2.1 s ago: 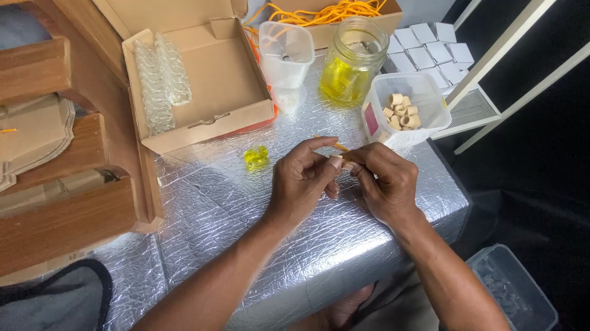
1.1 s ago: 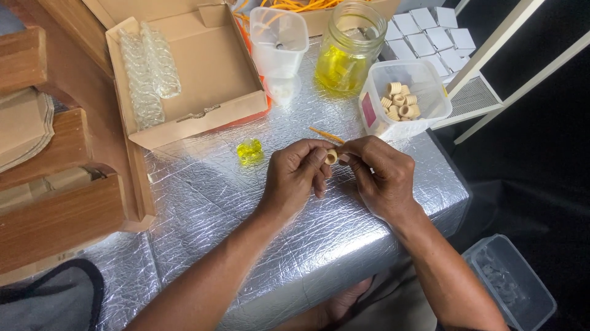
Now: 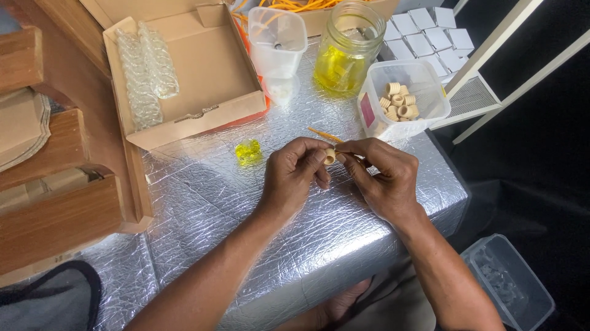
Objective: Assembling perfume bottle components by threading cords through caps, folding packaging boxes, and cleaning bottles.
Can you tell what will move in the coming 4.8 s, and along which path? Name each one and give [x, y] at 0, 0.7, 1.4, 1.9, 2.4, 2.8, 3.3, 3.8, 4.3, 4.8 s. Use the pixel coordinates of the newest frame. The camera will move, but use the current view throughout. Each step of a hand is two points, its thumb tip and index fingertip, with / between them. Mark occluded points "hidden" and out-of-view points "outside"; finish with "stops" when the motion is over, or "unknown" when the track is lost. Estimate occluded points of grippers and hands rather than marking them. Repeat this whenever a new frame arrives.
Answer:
orange cord: [328, 137] [327, 137] [324, 136] [359, 184] [354, 160] [363, 195] [363, 192] [364, 193] [362, 193] [357, 190]
left hand: [323, 150]/[330, 150] [319, 149]/[328, 149] [332, 148]/[328, 163] [330, 148]/[326, 164] [340, 158]/[334, 151] [338, 164]/[339, 144] [335, 165]/[339, 145] [334, 165]/[337, 145] [333, 166]/[336, 148] [333, 168]/[331, 148]
right hand: [338, 153]/[337, 149] [330, 159]/[327, 157] [335, 162]/[330, 133] [339, 160]/[332, 129] [339, 162]/[340, 133] [343, 155]/[345, 133] [344, 154]/[344, 150] [343, 152]/[343, 149] [342, 153]/[341, 155] [338, 157]/[336, 155]

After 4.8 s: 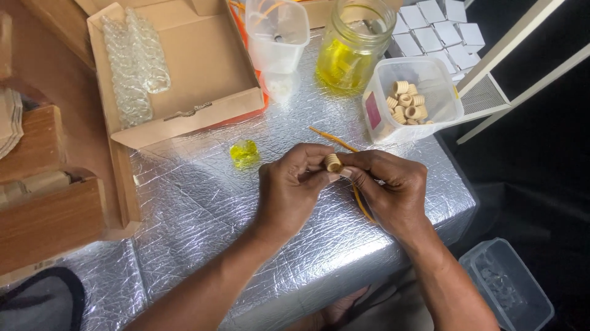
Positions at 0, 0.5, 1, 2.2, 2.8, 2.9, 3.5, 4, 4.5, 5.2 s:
ribbed wooden bottle cap: [333, 163] [337, 165] [339, 164] [340, 164] [352, 155] [352, 155] [353, 166] [331, 181] [329, 189] [318, 194]
orange cord: [360, 200] [362, 207] [362, 205] [371, 211] [361, 165] [361, 163] [302, 147] [299, 176] [346, 190] [332, 203]
left hand: [333, 174]/[333, 154] [332, 175]/[335, 153] [330, 165]/[336, 162] [328, 173]/[329, 168] [320, 162]/[319, 157] [317, 155]/[319, 151] [220, 110]/[241, 110] [247, 105]/[254, 115] [293, 120]/[300, 118] [328, 158]/[340, 163]
right hand: [340, 163]/[338, 162] [339, 160]/[338, 163] [343, 161]/[343, 163] [347, 161]/[344, 163] [345, 165]/[347, 153] [347, 164]/[348, 153] [347, 174]/[343, 164] [325, 189]/[322, 173] [393, 176]/[378, 153] [356, 181]/[343, 176]

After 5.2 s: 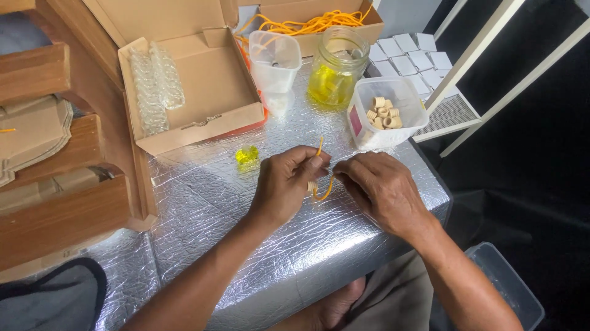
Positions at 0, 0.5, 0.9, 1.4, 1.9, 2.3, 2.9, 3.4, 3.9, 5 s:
ribbed wooden bottle cap: [313, 187] hidden hidden hidden hidden hidden hidden [310, 191] [314, 202] hidden
orange cord: [324, 194] [320, 192] [320, 170] [326, 169] [336, 167] [334, 170] [395, 151] [365, 186] [350, 220] hidden
left hand: [320, 156]/[330, 161] [316, 162]/[331, 167] [292, 149]/[308, 152] [304, 149]/[314, 149] [332, 168]/[340, 171] [331, 169]/[339, 173] [335, 177]/[336, 185] [347, 210]/[340, 157] [351, 196]/[349, 200] unknown
right hand: [344, 175]/[333, 171] [330, 173]/[331, 172] [351, 172]/[349, 171] [365, 168]/[358, 161] [344, 165]/[334, 162] [340, 165]/[331, 156] [489, 109]/[476, 118] [410, 164]/[409, 169] [363, 187]/[358, 188] [377, 118]/[371, 115]

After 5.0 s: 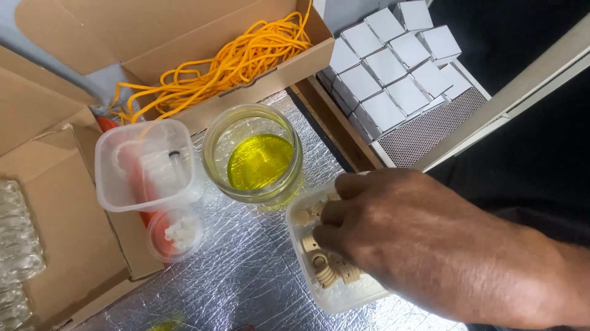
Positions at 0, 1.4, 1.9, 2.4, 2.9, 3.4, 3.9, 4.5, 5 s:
right hand: [338, 257]/[329, 249] [316, 287]/[336, 261] [320, 284]/[357, 267] [341, 249]/[324, 255] [351, 258]/[323, 248] outside outside outside outside

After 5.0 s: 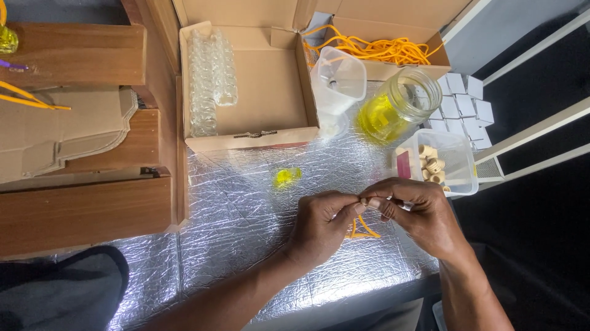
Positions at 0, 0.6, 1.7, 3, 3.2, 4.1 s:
orange cord: [361, 228] [369, 238] [386, 212] [372, 211] [375, 209] [379, 205]
small wooden bead: [364, 201] [377, 208] hidden hidden hidden hidden
left hand: [358, 204]/[366, 205] [375, 208]/[377, 205] [373, 218]/[375, 203] [368, 216]/[377, 205] [376, 218]/[380, 202] [366, 206]/[368, 182]
right hand: [369, 203]/[361, 197] [379, 206]/[375, 204] [401, 229]/[395, 198] [384, 210]/[377, 209] [383, 210]/[380, 207] [376, 215]/[370, 197]

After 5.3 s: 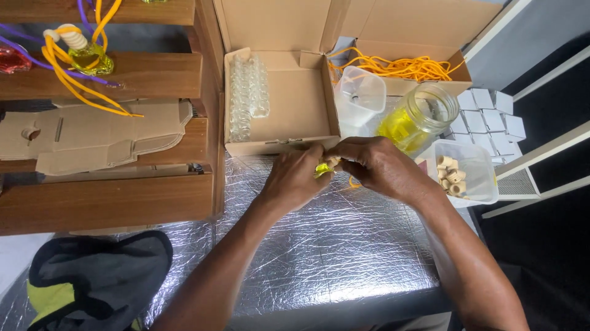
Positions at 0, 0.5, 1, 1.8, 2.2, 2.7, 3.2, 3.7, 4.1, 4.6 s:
ribbed wooden bottle cap: [333, 163] [346, 164] [350, 160] [348, 157] [346, 158] [348, 154] [349, 156] [348, 155] [346, 155] [346, 164]
orange cord: [353, 184] [359, 188] [356, 158] [369, 160] [362, 160] [366, 178] [380, 197] [381, 201] [351, 153] hidden
small bottle of yellow perfume: [322, 168] [334, 168] [336, 165] [334, 164] [334, 162] [334, 161] [334, 162] [334, 162] [332, 161] [333, 166]
left hand: [330, 174]/[322, 165] [335, 174]/[340, 159] [335, 173]/[340, 159] [334, 170]/[339, 157] [338, 167]/[342, 153] [338, 164]/[347, 146] stops
right hand: [338, 166]/[323, 157] [348, 159]/[354, 163] [351, 162]/[350, 154] [361, 161]/[348, 140] [366, 147]/[351, 131] [359, 149]/[349, 144] [351, 158]/[350, 152] [352, 159]/[347, 147] [358, 154]/[347, 148] [350, 162]/[354, 161]

